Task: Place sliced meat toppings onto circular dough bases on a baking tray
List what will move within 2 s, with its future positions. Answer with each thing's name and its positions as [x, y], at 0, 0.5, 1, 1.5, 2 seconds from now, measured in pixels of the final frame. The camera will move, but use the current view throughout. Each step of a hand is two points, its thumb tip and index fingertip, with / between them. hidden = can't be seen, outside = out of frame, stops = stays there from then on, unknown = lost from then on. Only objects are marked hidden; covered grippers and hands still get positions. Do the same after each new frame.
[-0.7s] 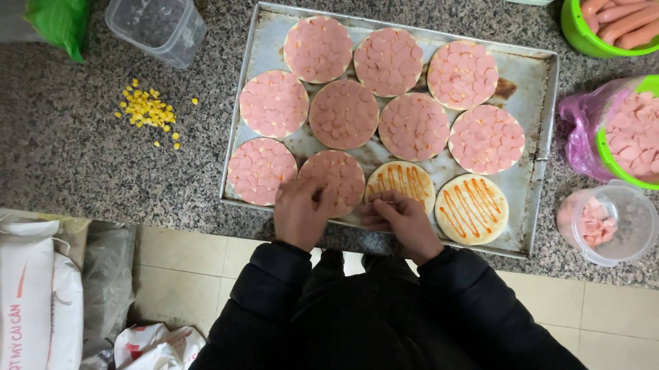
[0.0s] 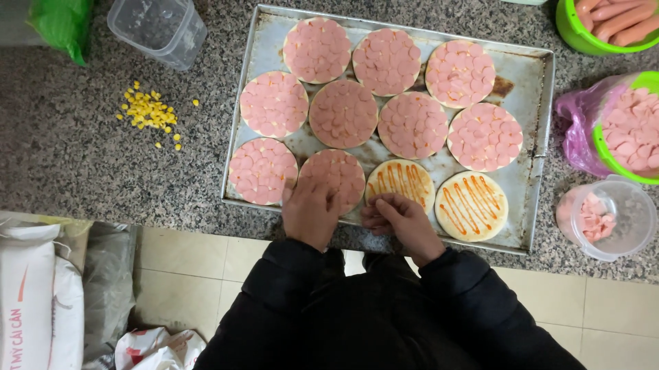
small bunch of pink sausage slices: [372, 211] [379, 208] [457, 207] [646, 160] hidden
left hand: [341, 193]/[330, 198] [305, 178]/[297, 188] [389, 184]/[385, 185] [520, 190]/[519, 188] [602, 207]/[599, 203]
right hand: [377, 202]/[369, 202] [383, 200]/[376, 200] [463, 207]/[451, 202] [658, 161]/[655, 156] outside

